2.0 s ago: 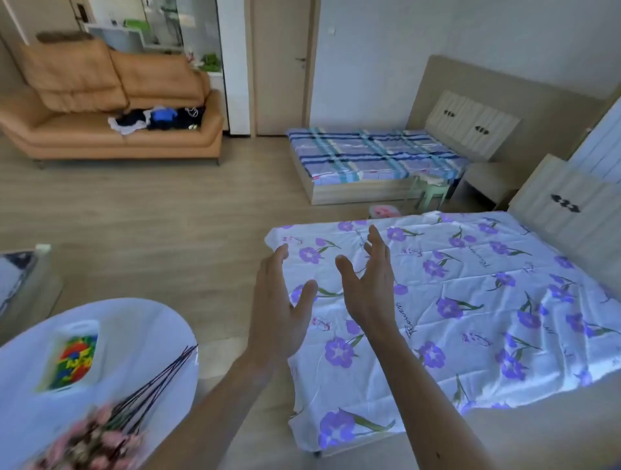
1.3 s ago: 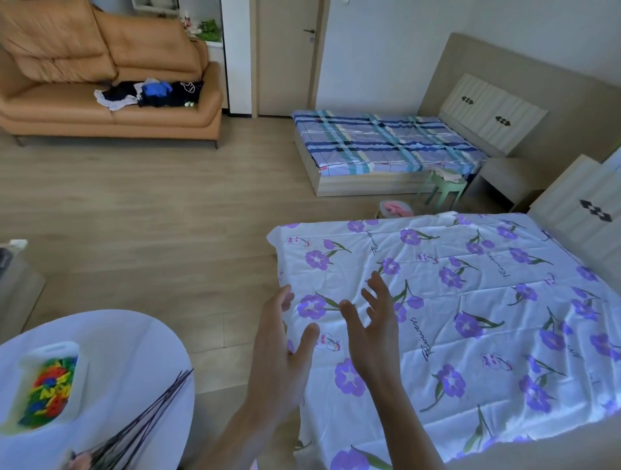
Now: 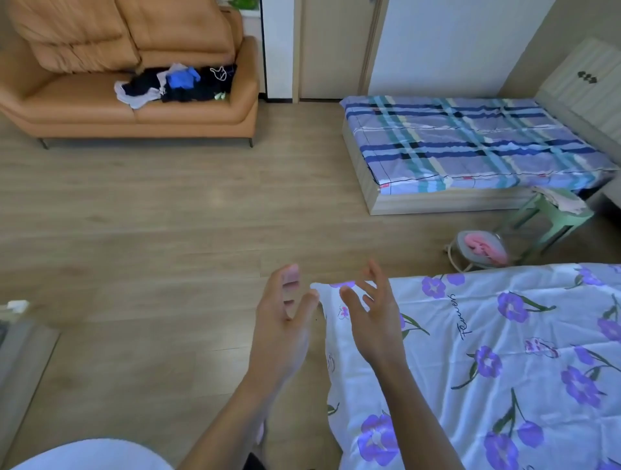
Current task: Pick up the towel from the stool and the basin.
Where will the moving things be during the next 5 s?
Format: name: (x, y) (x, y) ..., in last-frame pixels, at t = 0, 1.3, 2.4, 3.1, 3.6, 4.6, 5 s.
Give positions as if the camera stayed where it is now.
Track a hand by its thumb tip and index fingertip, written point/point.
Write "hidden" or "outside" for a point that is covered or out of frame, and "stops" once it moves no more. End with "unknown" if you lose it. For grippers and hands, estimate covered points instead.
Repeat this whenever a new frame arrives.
beige towel: (563, 200) (563, 200) (563, 200) (563, 200) (563, 200) (557, 191) (518, 200)
left hand: (313, 292)/(303, 267) (363, 87)/(366, 79) (521, 97)/(526, 97) (564, 135)/(565, 137) (553, 179)/(552, 181) (560, 182)/(562, 182) (516, 197)/(522, 197)
right hand: (344, 287)/(369, 257) (379, 111)/(397, 106) (525, 118)/(542, 122) (572, 130)/(585, 136) (560, 162)/(570, 168) (546, 199)/(553, 207) (517, 220)/(516, 224)

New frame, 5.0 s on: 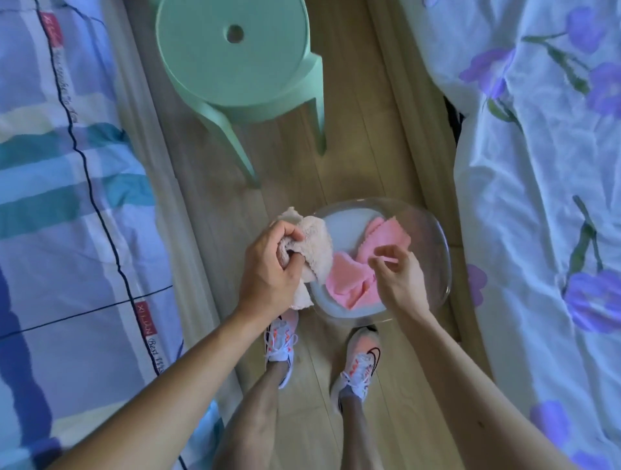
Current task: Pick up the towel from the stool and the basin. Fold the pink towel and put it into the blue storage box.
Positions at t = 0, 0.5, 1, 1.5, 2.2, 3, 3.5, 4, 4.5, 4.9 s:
pink towel: (365, 266) (366, 260) (387, 273) hidden hidden hidden hidden hidden hidden hidden
beige towel: (307, 252) (308, 284) (353, 299) hidden hidden hidden hidden hidden hidden hidden
left hand: (290, 255)/(297, 242) (291, 287)/(303, 280) (352, 301)/(357, 288) unknown
right hand: (373, 255)/(376, 249) (355, 292)/(359, 278) (409, 287)/(402, 279) unknown

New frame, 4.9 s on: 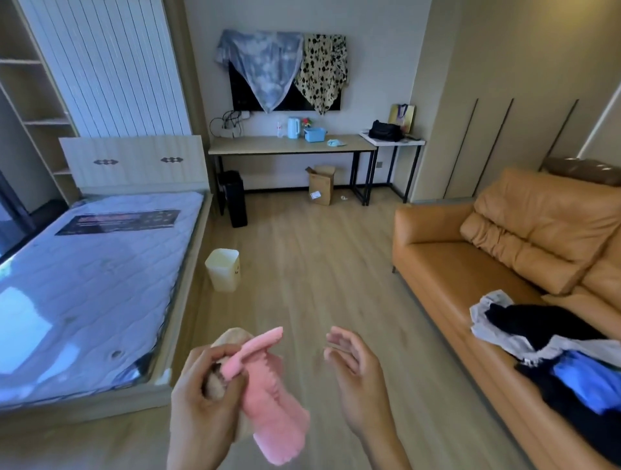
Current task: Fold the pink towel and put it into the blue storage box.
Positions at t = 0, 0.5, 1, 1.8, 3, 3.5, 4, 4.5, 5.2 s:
pink towel: (269, 397) (298, 226) (320, 180) (322, 138) (293, 112) (290, 112) (285, 117) (284, 119) (286, 114)
beige towel: (227, 359) (278, 211) (307, 169) (312, 133) (286, 109) (284, 109) (280, 116) (273, 129) (272, 133)
left hand: (245, 378)/(247, 358) (288, 217)/(289, 206) (313, 174)/(314, 164) (317, 136)/(317, 130) (288, 112)/(289, 107) (286, 110)/(286, 108) (283, 114)/(281, 113) (268, 125)/(269, 125) (287, 112)/(286, 114)
right hand: (326, 353)/(327, 334) (329, 219)/(329, 211) (336, 175)/(337, 171) (335, 137)/(335, 135) (302, 113)/(302, 112) (294, 111)/(293, 111) (283, 115)/(282, 115) (285, 118)/(283, 116) (287, 113)/(284, 108)

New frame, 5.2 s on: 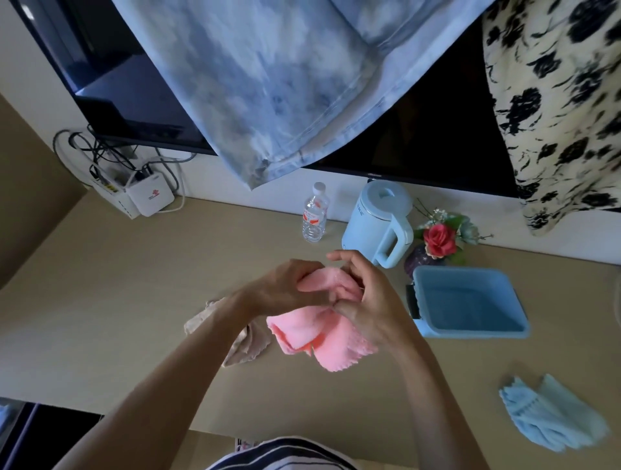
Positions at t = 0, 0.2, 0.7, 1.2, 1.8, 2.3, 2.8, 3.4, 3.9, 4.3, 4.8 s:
pink towel: (322, 322) (339, 322) (340, 326) (364, 311) (361, 306) (355, 336) (342, 386) (342, 384) (343, 382) stops
left hand: (336, 297)/(329, 288) (337, 299)/(315, 290) (331, 298)/(329, 290) (329, 296)/(314, 278) (317, 269)/(308, 266) (304, 349)/(308, 348) (303, 369)/(297, 368) (318, 384)/(309, 350) (315, 344)/(303, 344) (301, 341)/(301, 329) (327, 399)/(315, 359)
right hand: (335, 302)/(326, 260) (345, 312)/(348, 272) (374, 325)/(389, 314) (411, 299)/(419, 301) (420, 290)/(418, 287) (399, 385)/(395, 380) (387, 395)/(393, 400) (395, 377)/(392, 377) (399, 367)/(399, 373) (403, 367)/(407, 372) (340, 402)/(362, 368)

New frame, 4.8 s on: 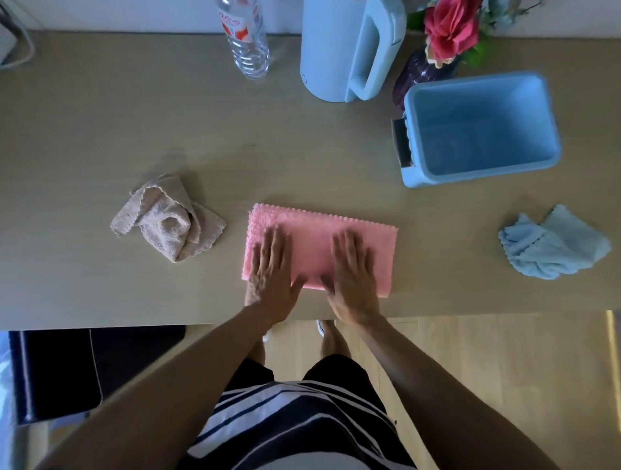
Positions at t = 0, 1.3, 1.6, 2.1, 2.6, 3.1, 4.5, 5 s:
pink towel: (319, 250) (295, 228) (295, 246) (295, 239) (292, 237) (293, 236) (440, 153) (524, 110)
left hand: (303, 273)/(283, 236) (291, 276)/(287, 276) (277, 255)/(268, 270) (272, 252)/(267, 235) (270, 236)/(263, 205) (293, 256)/(278, 216) (414, 157)/(368, 117) (488, 135)/(491, 92)
right hand: (317, 275)/(340, 236) (313, 264)/(318, 277) (320, 271)/(317, 251) (320, 211)/(326, 220) (312, 213)/(328, 183) (290, 245)/(310, 212) (453, 198)/(483, 125) (561, 111)/(533, 101)

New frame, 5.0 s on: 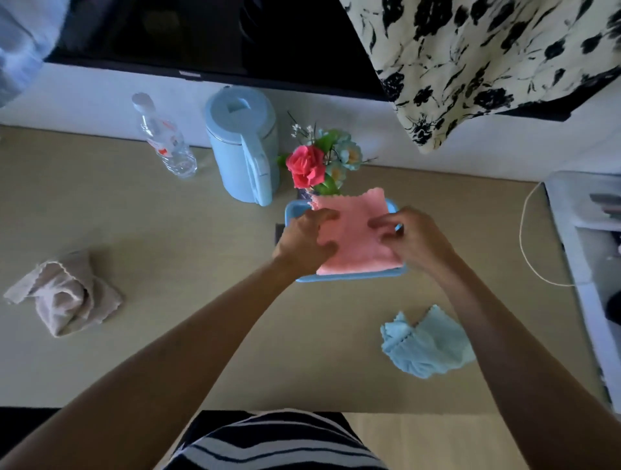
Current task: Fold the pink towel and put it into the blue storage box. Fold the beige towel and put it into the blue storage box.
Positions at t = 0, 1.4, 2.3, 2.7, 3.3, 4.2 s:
pink towel: (355, 233) (350, 253) (343, 246) stops
beige towel: (64, 294) (64, 294) (64, 294) (75, 290) (92, 286) (127, 269)
left hand: (333, 248)/(337, 216) (336, 251)/(336, 229) (178, 271)/(172, 252) (110, 315)/(108, 301) (101, 292)/(94, 287) (56, 252)/(53, 247)
right hand: (385, 236)/(367, 226) (359, 237)/(353, 230) (227, 245)/(240, 226) (133, 282)/(150, 252) (127, 303)/(147, 267) (115, 294)/(137, 258)

